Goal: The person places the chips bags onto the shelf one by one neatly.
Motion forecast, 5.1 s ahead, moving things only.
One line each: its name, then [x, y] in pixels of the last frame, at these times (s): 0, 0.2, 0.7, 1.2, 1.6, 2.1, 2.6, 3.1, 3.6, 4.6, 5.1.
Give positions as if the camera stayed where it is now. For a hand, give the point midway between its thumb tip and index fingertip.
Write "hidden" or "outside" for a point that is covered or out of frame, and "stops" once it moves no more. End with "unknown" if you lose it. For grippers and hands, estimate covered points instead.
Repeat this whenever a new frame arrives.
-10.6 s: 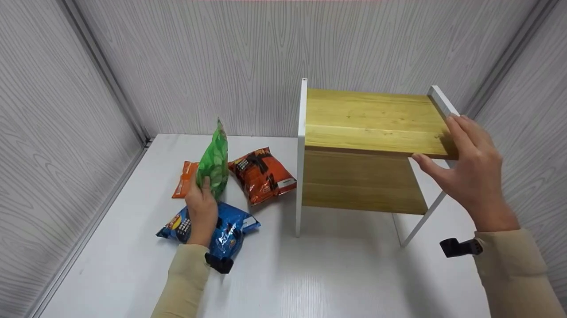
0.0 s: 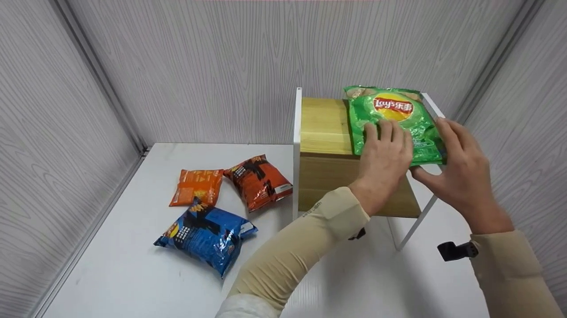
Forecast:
red and black chips bag: [259, 182] [259, 182] [259, 182] [259, 182] [259, 182] [259, 182] [259, 182] [259, 182] [259, 182] [259, 172] [257, 171]
left hand: [397, 139] [400, 139] [405, 138] [401, 142] [365, 138] [316, 135] [271, 143] [250, 164] [259, 178] [264, 190] [259, 183]

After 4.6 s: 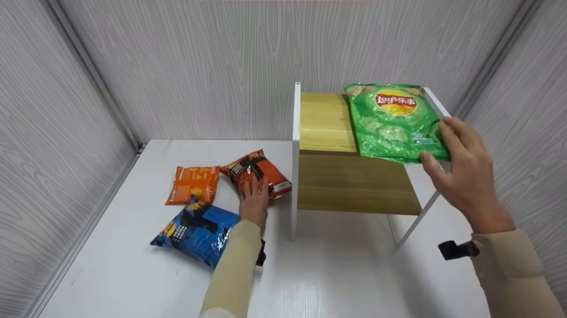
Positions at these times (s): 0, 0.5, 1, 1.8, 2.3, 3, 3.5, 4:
red and black chips bag: [257, 176] [256, 175] [260, 171] [249, 166] [242, 166] [229, 169] [222, 181] [240, 189]
left hand: [262, 187] [257, 181] [252, 172] [234, 165] [223, 167] [211, 176] [216, 182] [226, 191]

